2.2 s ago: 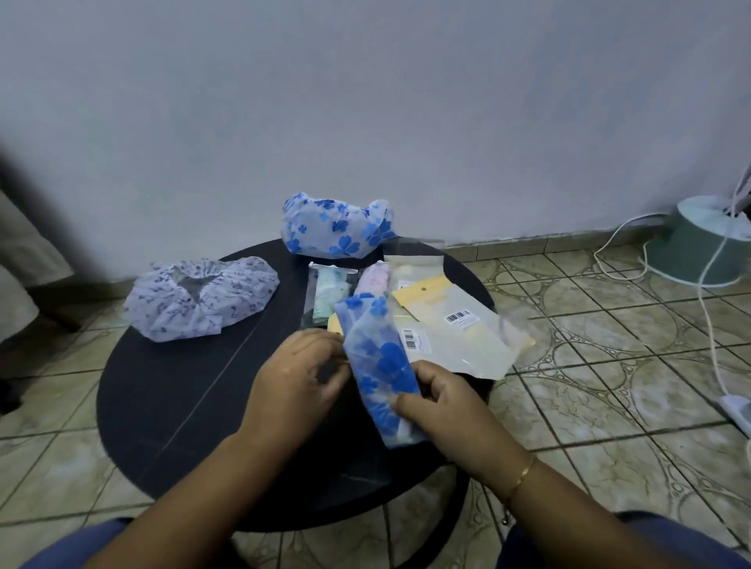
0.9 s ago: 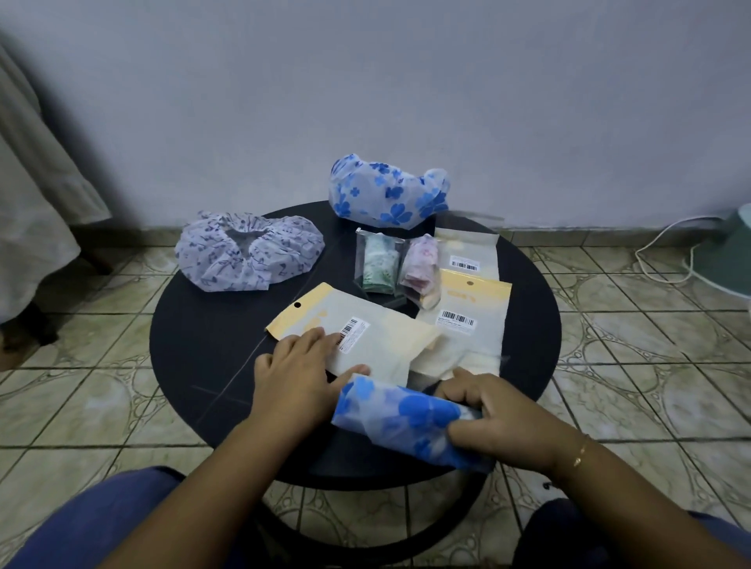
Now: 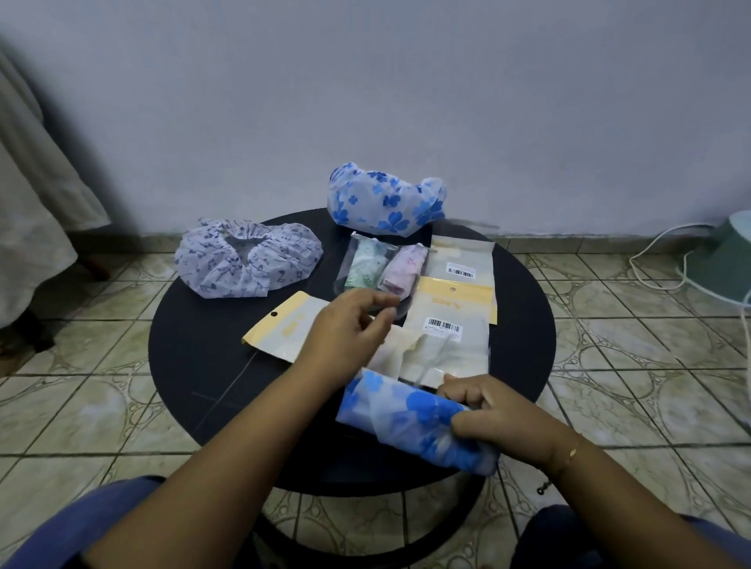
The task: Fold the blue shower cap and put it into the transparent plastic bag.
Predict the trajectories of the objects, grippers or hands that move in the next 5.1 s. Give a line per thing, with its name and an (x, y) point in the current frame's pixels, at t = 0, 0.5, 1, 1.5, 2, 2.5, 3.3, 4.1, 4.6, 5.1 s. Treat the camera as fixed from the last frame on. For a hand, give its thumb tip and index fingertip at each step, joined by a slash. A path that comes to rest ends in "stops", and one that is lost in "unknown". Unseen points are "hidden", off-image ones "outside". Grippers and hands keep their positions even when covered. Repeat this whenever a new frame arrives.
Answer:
folded blue floral shower cap: (413, 421) (486, 335) (482, 337) (457, 343) (429, 339) (391, 393) (364, 402) (349, 370) hidden hidden
yellow-topped plastic bag with barcode: (303, 332) (303, 332) (308, 353) (311, 336) (301, 338) (283, 347) (279, 346) (271, 339) (266, 343) (275, 341)
left hand: (391, 308)/(399, 299) (422, 340)/(441, 324) (396, 330)/(404, 333) (386, 377)/(376, 317) (344, 417)/(365, 416) (367, 422)/(354, 386) (358, 420)/(344, 377) (346, 413)/(337, 365) (344, 415)/(334, 372) (319, 406)/(344, 371)
right hand: (454, 427)/(446, 430) (486, 350)/(454, 344) (485, 351)/(456, 343) (466, 365)/(455, 369) (436, 358)/(423, 355) (444, 417)/(415, 402) (391, 438)/(351, 407) (349, 398)/(346, 408) (346, 413)/(341, 404) (358, 407)/(330, 395)

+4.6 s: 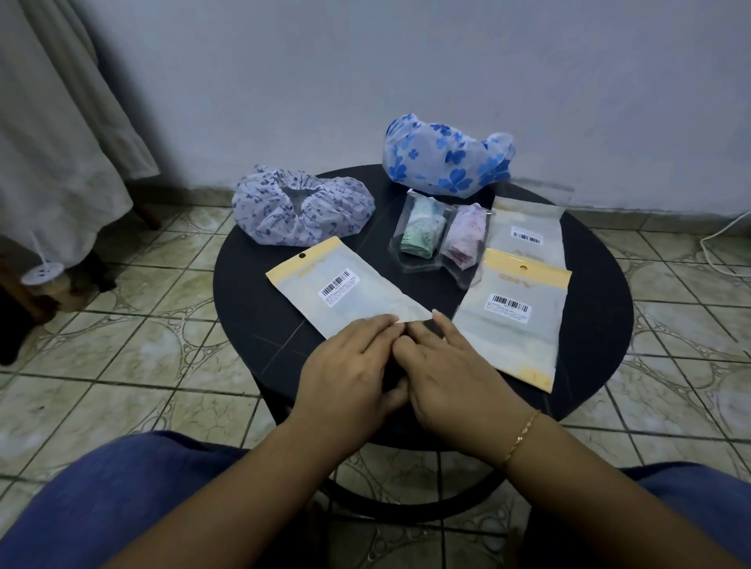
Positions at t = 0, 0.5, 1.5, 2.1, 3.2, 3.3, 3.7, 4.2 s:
yellow-topped plastic bag with barcode: (344, 292) (351, 291) (348, 304) (472, 220) (571, 238) (570, 240) (577, 252) (577, 252)
plastic bag with yellow ends and barcode: (510, 317) (510, 317) (510, 317) (510, 317) (531, 306) (530, 311) (526, 319) (538, 238)
left hand: (407, 373)/(396, 330) (386, 361)/(406, 330) (321, 316)/(301, 288) (433, 261)/(434, 233) (531, 319)/(507, 327) (510, 306)/(485, 302) (477, 320)/(466, 306) (500, 207)/(503, 219)
right hand: (410, 371)/(402, 362) (421, 366)/(391, 352) (382, 324)/(394, 313) (503, 270)/(500, 242) (560, 293)/(557, 260) (577, 296)/(580, 264) (571, 309)/(567, 272) (576, 309)/(567, 285)

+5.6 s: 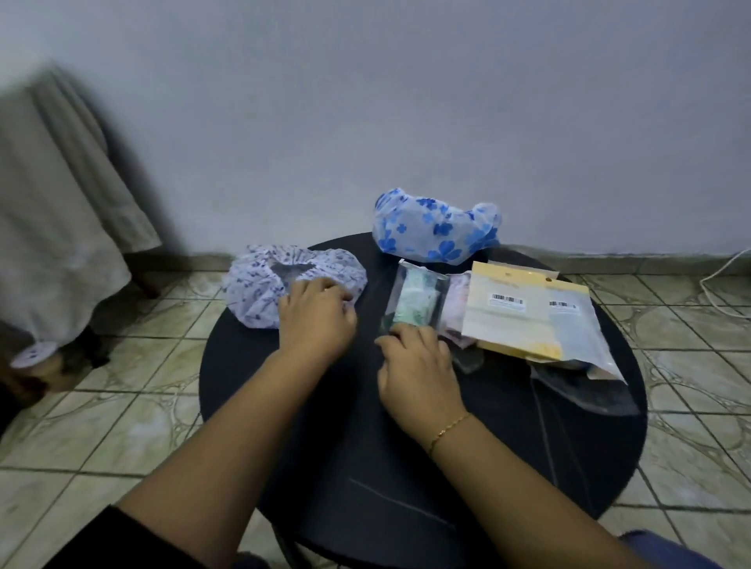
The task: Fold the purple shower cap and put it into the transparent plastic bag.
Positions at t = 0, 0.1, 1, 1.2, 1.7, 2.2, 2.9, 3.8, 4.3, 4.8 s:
purple patterned shower cap: (293, 282) (294, 280) (279, 321) (274, 337) (316, 409) (325, 448) (338, 429) (310, 399) (318, 408) (351, 436)
green shower cap in clear bag: (415, 298) (415, 298) (415, 298) (415, 298) (415, 298) (415, 298) (415, 298) (415, 298) (400, 287) (332, 283)
left hand: (348, 301)/(349, 286) (324, 300)/(324, 275) (263, 388)/(272, 384) (251, 419)/(264, 418) (322, 420)/(318, 410) (388, 485)/(371, 384) (359, 401)/(352, 353) (294, 388)/(269, 349) (297, 387)/(276, 344) (346, 406)/(333, 351)
right hand: (387, 382)/(379, 365) (364, 372)/(357, 356) (322, 366)/(317, 366) (342, 404)/(335, 406) (428, 429)/(409, 423) (408, 417)/(402, 368) (392, 442)/(400, 376) (319, 396)/(343, 350) (391, 308)/(401, 288) (313, 294)/(322, 291)

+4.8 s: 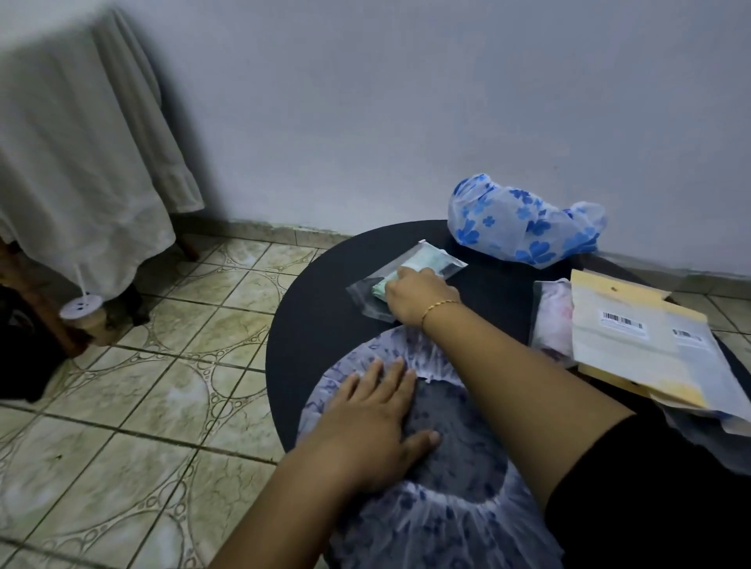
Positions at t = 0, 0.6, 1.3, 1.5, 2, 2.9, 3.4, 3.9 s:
purple patterned shower cap: (432, 455) (475, 411) (467, 458) (464, 459) (487, 433) (514, 462) (496, 456) (505, 455)
green shower cap in clear bag: (408, 276) (357, 271) stops
pink shower cap in clear bag: (554, 319) (554, 319) (536, 294) (459, 287) (396, 289) stops
left hand: (435, 425)/(417, 356) (467, 372)/(449, 323) (459, 436)/(456, 364) (467, 439)/(461, 368) (473, 380)/(462, 331) (572, 484)/(483, 382) (483, 374)/(487, 347) (481, 375)/(480, 339)
right hand: (391, 287)/(395, 283) (485, 286)/(480, 264) (507, 293)/(509, 302) (430, 296)/(430, 271) (464, 319)/(466, 286) (549, 443)/(558, 395) (540, 439)/(566, 393) (572, 429)/(580, 375)

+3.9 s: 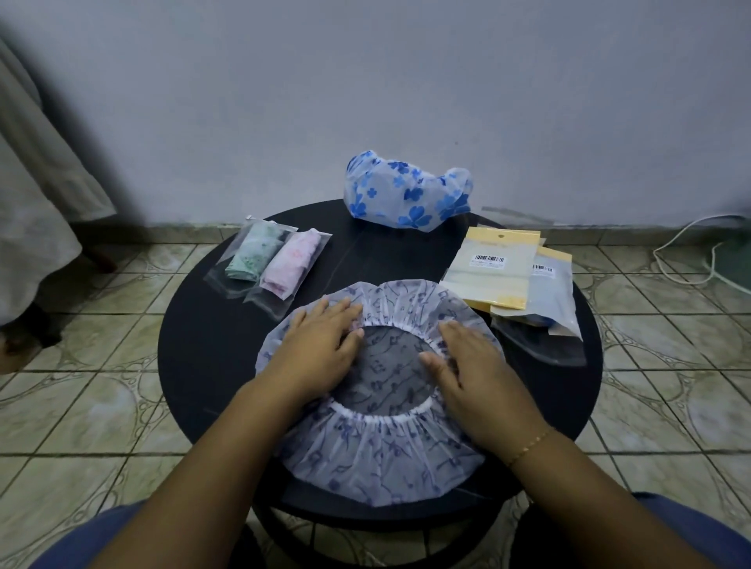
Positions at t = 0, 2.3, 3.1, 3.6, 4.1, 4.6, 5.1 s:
purple patterned shower cap: (381, 387) (384, 401) (367, 388) (362, 397) (387, 405) (383, 397) (379, 394)
left hand: (359, 324)/(362, 295) (397, 480)/(378, 358) (382, 366)/(395, 316) (391, 410)/(391, 345) (371, 389)/(364, 347) (316, 330)/(309, 322) (386, 358)/(383, 320)
right hand: (421, 351)/(438, 311) (463, 329)/(447, 310) (450, 303)/(409, 298) (370, 358)/(362, 312) (371, 360)/(366, 315) (340, 379)/(348, 329) (352, 386)/(344, 334)

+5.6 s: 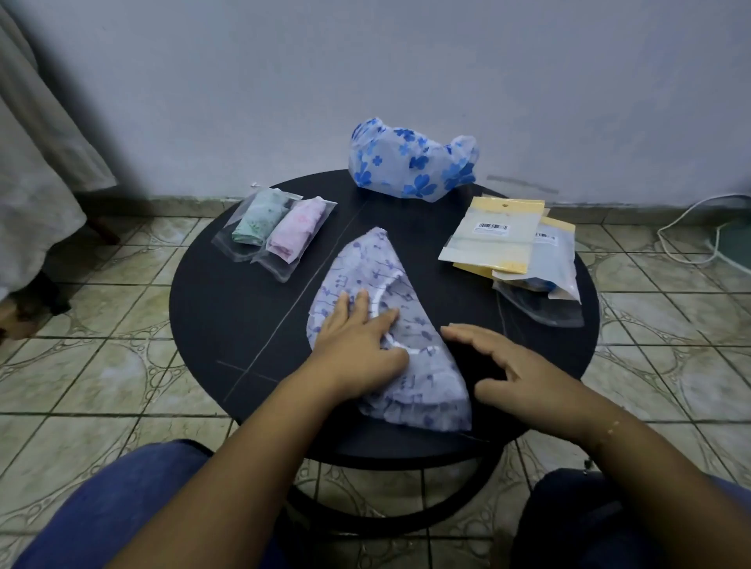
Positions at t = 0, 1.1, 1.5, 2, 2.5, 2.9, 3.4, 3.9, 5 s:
purple patterned shower cap: (386, 334) (394, 321) (393, 322) (395, 323) (406, 322) (405, 328) (403, 334) (404, 335) (418, 337)
left hand: (400, 347)/(399, 300) (450, 383)/(403, 295) (427, 395)/(396, 295) (442, 397)/(408, 302) (422, 410)/(403, 301) (359, 177)/(334, 217) (374, 232)/(357, 243) (382, 232)/(341, 240) (402, 269)/(401, 262)
right hand: (465, 388)/(433, 324) (504, 380)/(460, 342) (481, 353)/(454, 340) (408, 361)/(412, 307) (394, 338)/(390, 292) (383, 361)/(373, 301) (378, 347)/(383, 344) (378, 346)/(384, 330) (374, 366)/(383, 351)

